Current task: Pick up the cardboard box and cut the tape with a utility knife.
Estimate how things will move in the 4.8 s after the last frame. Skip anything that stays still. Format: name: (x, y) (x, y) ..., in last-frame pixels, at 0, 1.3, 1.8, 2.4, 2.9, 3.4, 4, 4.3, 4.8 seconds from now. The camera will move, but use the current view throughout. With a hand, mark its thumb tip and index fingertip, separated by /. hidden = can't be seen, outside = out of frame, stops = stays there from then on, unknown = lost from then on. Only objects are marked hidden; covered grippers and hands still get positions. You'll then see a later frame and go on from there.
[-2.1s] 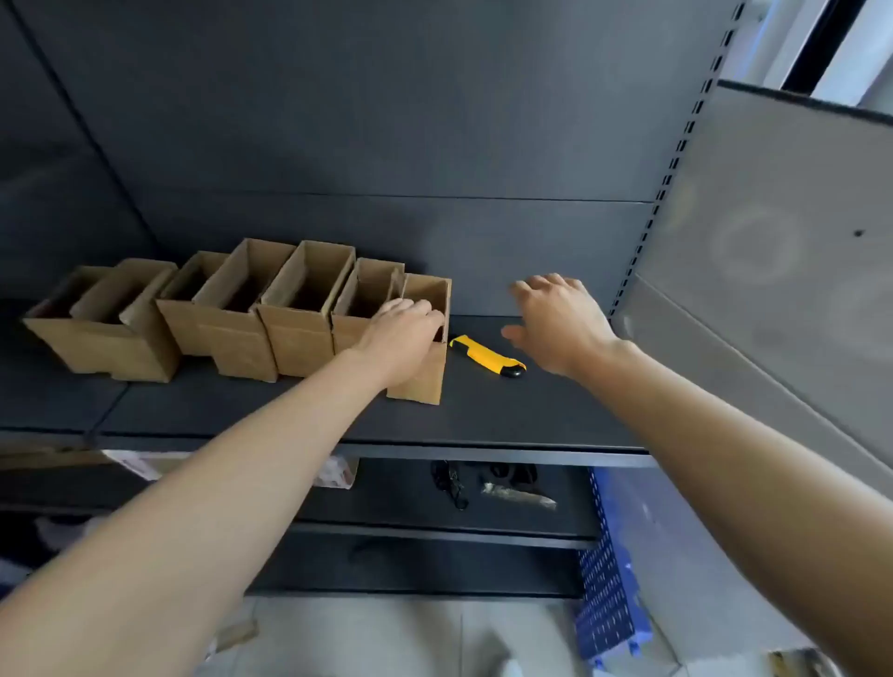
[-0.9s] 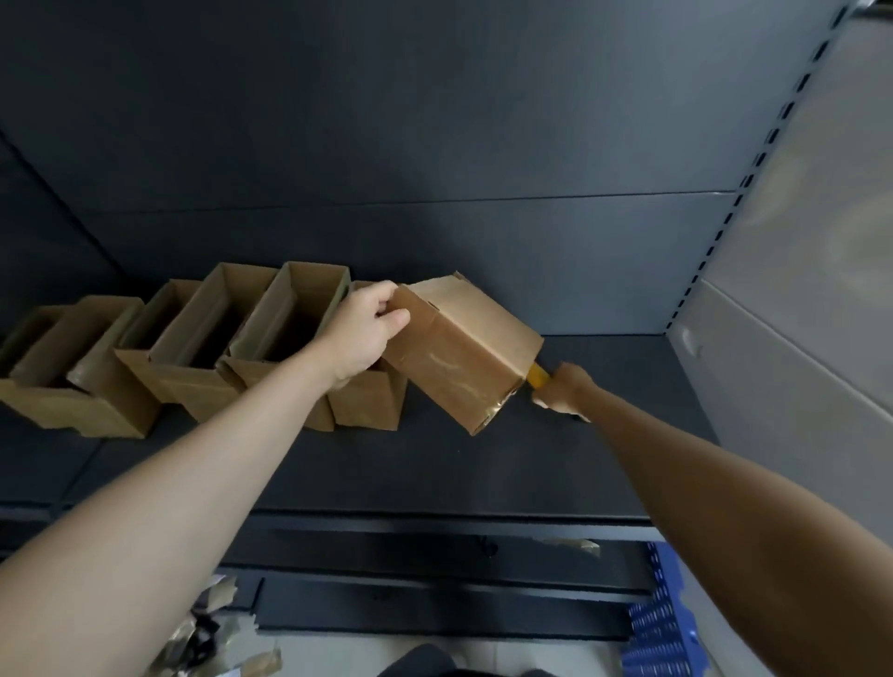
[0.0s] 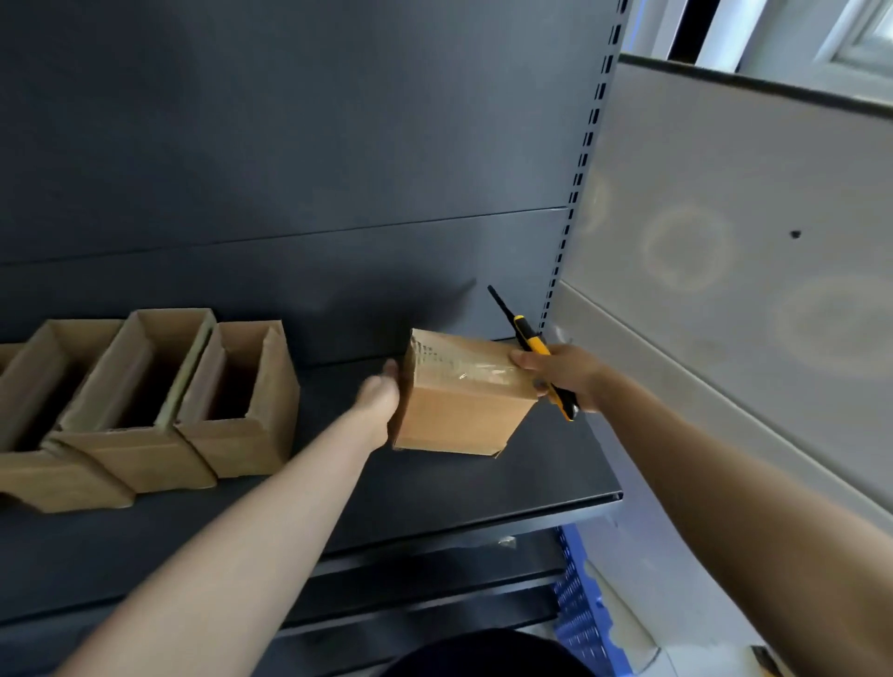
yellow and black utility knife: (537, 355) (489, 351) (519, 321) (590, 363) (629, 411) (609, 418) (607, 422) (610, 428) (601, 436)
left hand: (394, 358)/(409, 381) (431, 412)/(414, 342) (431, 417)/(420, 347) (427, 417)/(421, 343) (483, 410)/(488, 349) (478, 409)/(490, 353) (476, 410)/(488, 355) (476, 409)/(487, 355) (464, 400)/(482, 352)
right hand: (509, 355)/(526, 370) (465, 342)/(494, 343) (478, 331)/(504, 325) (582, 346)/(620, 368) (591, 368)/(609, 411) (571, 379)/(589, 422) (571, 380)/(583, 420) (571, 384)/(581, 424) (568, 399)/(591, 443)

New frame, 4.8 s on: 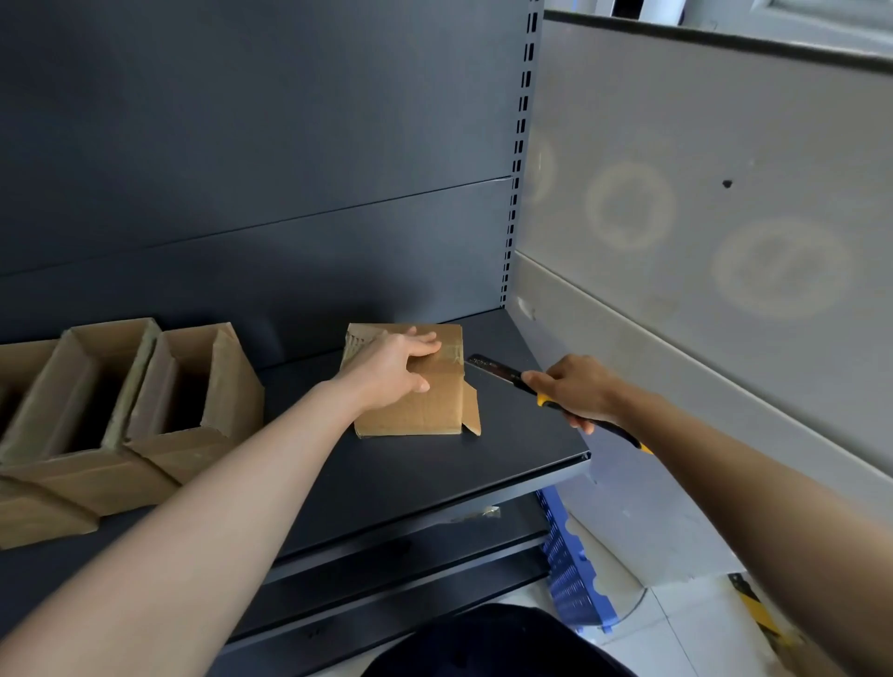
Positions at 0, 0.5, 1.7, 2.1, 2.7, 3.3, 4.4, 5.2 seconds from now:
small brown cardboard box: (407, 381) (404, 380) (404, 399) (407, 391) (408, 394) (410, 385) (398, 380) (392, 390)
yellow and black utility knife: (561, 401) (551, 393) (473, 354) (484, 321) (491, 290) (555, 311) (471, 347) (465, 355)
left hand: (425, 382)/(439, 332) (427, 390)/(441, 346) (390, 385)/(397, 328) (402, 417)/(372, 337) (384, 424)/(381, 341) (370, 413)/(387, 331) (401, 385)/(395, 342) (396, 405)/(394, 366)
right hand: (526, 369)/(552, 409) (513, 356)/(528, 395) (434, 340)/(444, 340) (456, 325)/(465, 331) (461, 314)/(461, 320) (524, 314)/(526, 321) (424, 344)/(438, 340) (421, 355)/(436, 346)

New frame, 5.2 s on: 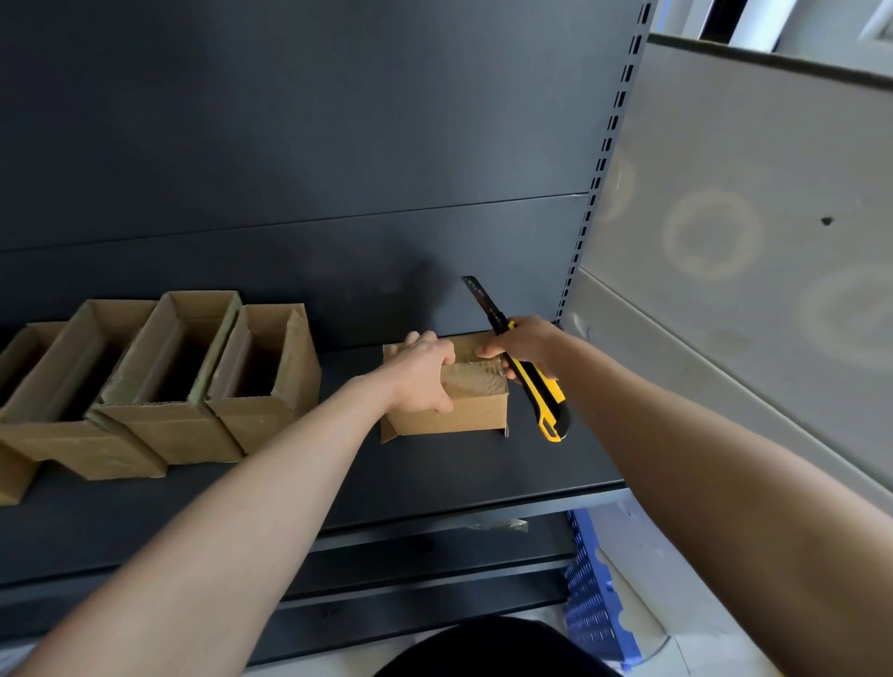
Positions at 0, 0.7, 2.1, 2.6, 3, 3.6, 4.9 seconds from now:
small brown cardboard box: (448, 387) (442, 378) (434, 372) (435, 373) (435, 385) (440, 384) (392, 344)
yellow and black utility knife: (523, 363) (560, 373) (567, 375) (575, 360) (596, 345) (530, 362) (545, 347)
left hand: (451, 402)/(453, 364) (465, 377)/(453, 373) (438, 352)/(444, 330) (439, 347)/(445, 326) (426, 340)/(434, 332) (425, 362)/(387, 310) (414, 362)/(426, 337)
right hand: (480, 357)/(495, 350) (526, 351)/(566, 383) (532, 333)/(530, 369) (521, 371)/(534, 374) (542, 337)/(559, 338) (479, 348)/(480, 333) (497, 325)/(502, 340)

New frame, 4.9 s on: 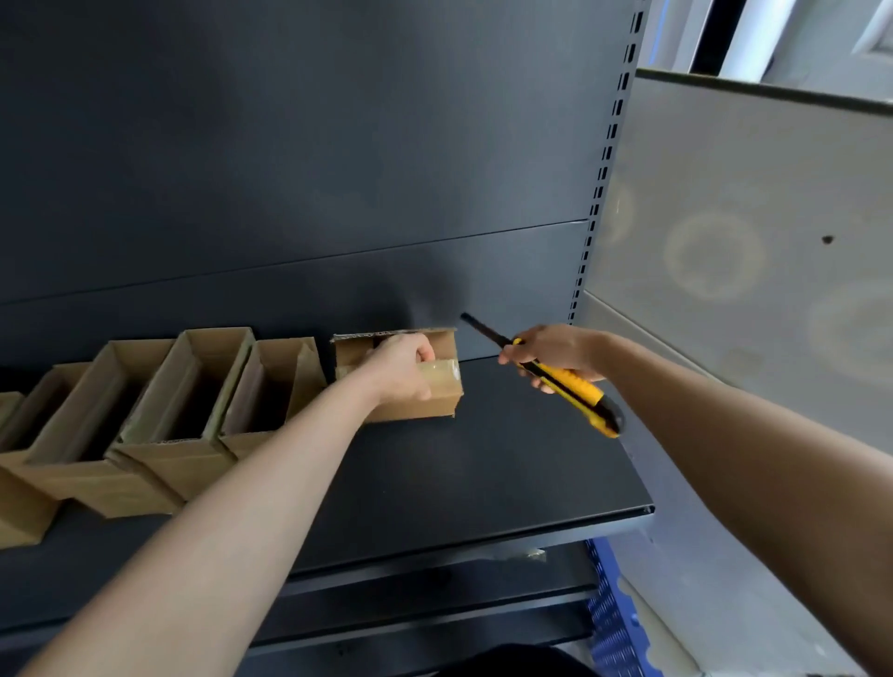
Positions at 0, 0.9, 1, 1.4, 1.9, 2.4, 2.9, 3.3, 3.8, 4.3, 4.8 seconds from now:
small brown cardboard box: (399, 375) (414, 424) (414, 423) (416, 421) (414, 425) (420, 398) (420, 395) (429, 394) (425, 394) (405, 403) (397, 391)
yellow and black utility knife: (550, 375) (541, 397) (538, 396) (539, 392) (554, 414) (544, 397) (583, 422) (552, 443) (544, 434) stops
left hand: (422, 393)/(433, 368) (440, 403)/(444, 404) (440, 405)/(444, 405) (438, 406)/(441, 404) (432, 404)/(436, 404) (441, 398)/(444, 398) (439, 377)/(440, 376) (417, 375)/(435, 367) (424, 375)/(433, 368) (372, 369)/(349, 355) (362, 368)/(351, 366)
right hand: (503, 353)/(508, 367) (500, 385)/(528, 405) (497, 388)/(525, 406) (503, 391)/(531, 402) (514, 414)/(546, 423) (503, 383)/(528, 405) (535, 383)/(549, 410) (520, 418)/(533, 418) (419, 328)/(445, 332) (423, 376)/(446, 368) (475, 366)/(443, 352)

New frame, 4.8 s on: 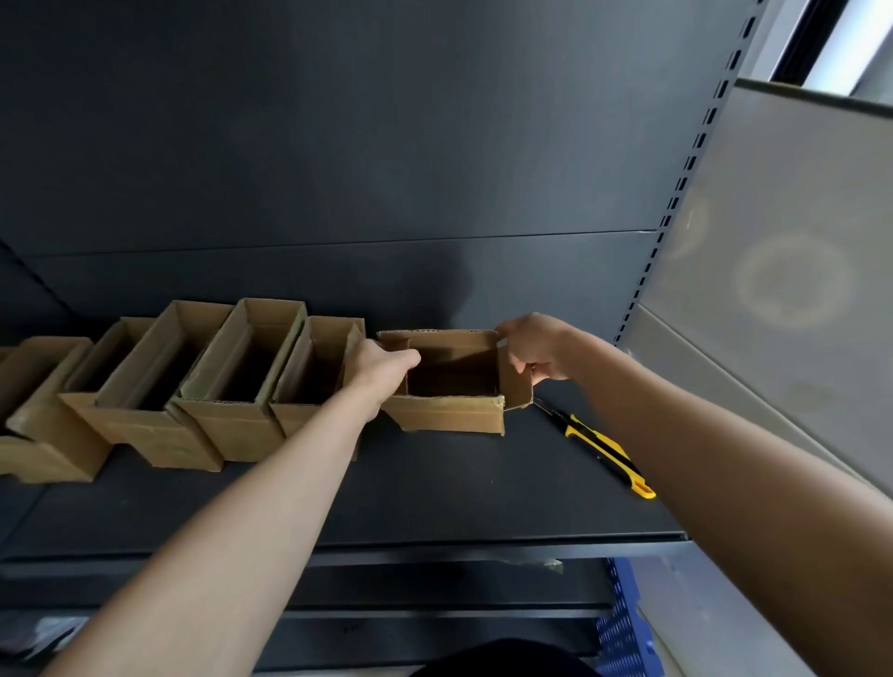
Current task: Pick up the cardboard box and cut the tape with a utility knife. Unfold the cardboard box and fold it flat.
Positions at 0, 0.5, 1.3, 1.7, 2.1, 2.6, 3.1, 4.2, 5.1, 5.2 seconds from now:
small brown cardboard box: (449, 381) (455, 392) (474, 452) (474, 453) (535, 454) stops
yellow and black utility knife: (593, 445) (593, 445) (593, 445) (593, 445) (593, 445) (593, 445) (593, 445) (610, 361) (404, 347) (408, 362)
small brown cardboard box: (318, 377) (318, 377) (319, 385) (326, 389) (402, 320) (490, 389) (458, 396) (506, 393) (399, 413) (397, 417)
left hand: (411, 354)/(400, 351) (378, 341)/(385, 322) (365, 359)/(351, 333) (335, 367)/(330, 374) (329, 313)/(340, 318) (470, 381)/(432, 292) (433, 410)/(429, 321) (474, 417)/(465, 333) (365, 444)/(350, 358) (365, 452)/(344, 364)
right hand: (526, 366)/(493, 348) (461, 370)/(483, 367) (504, 388)/(500, 394) (440, 370)/(445, 372) (444, 299)/(458, 328) (468, 386)/(490, 310) (452, 361)/(470, 327) (630, 383)/(633, 365) (399, 344)/(428, 352) (395, 359)/(424, 364)

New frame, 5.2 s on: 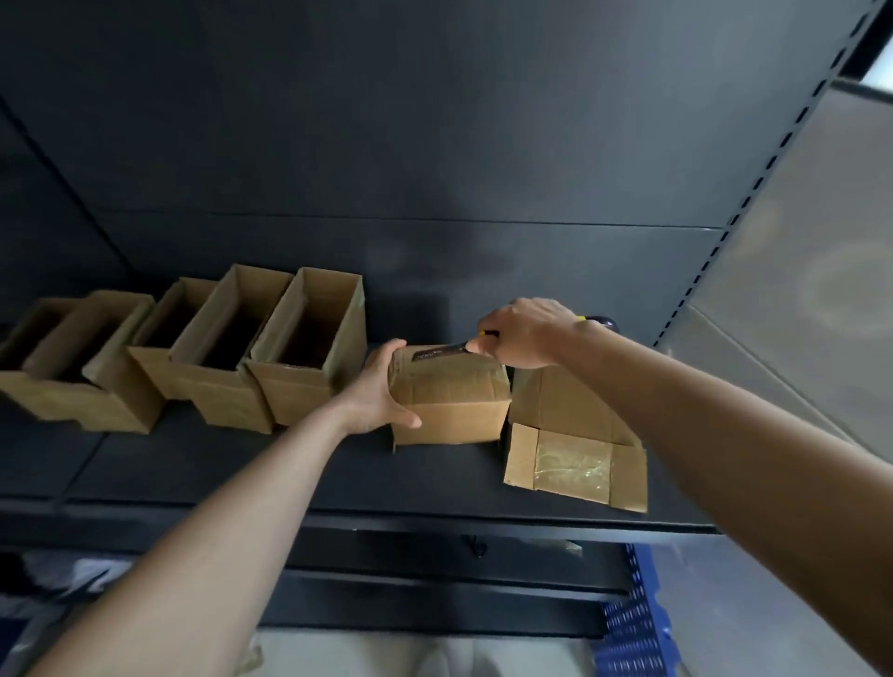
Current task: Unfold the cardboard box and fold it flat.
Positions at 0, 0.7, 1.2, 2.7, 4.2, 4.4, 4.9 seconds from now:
yellow and black utility knife: (505, 339) (485, 355) (471, 359) (560, 354) (475, 360) (494, 359) (509, 347)
small brown cardboard box: (449, 395) (442, 407) (435, 411) (438, 410) (427, 412) (426, 411) (419, 416)
left hand: (425, 425)/(404, 339) (408, 427)/(410, 345) (400, 427)/(411, 348) (389, 426)/(417, 348) (424, 420)/(410, 338) (417, 427)/(409, 352) (388, 420)/(409, 349)
right hand: (466, 337)/(489, 344) (444, 359)/(467, 347) (434, 358)/(460, 348) (524, 358)/(544, 368) (485, 352)/(487, 349) (465, 357)/(475, 358) (480, 362)/(484, 357)

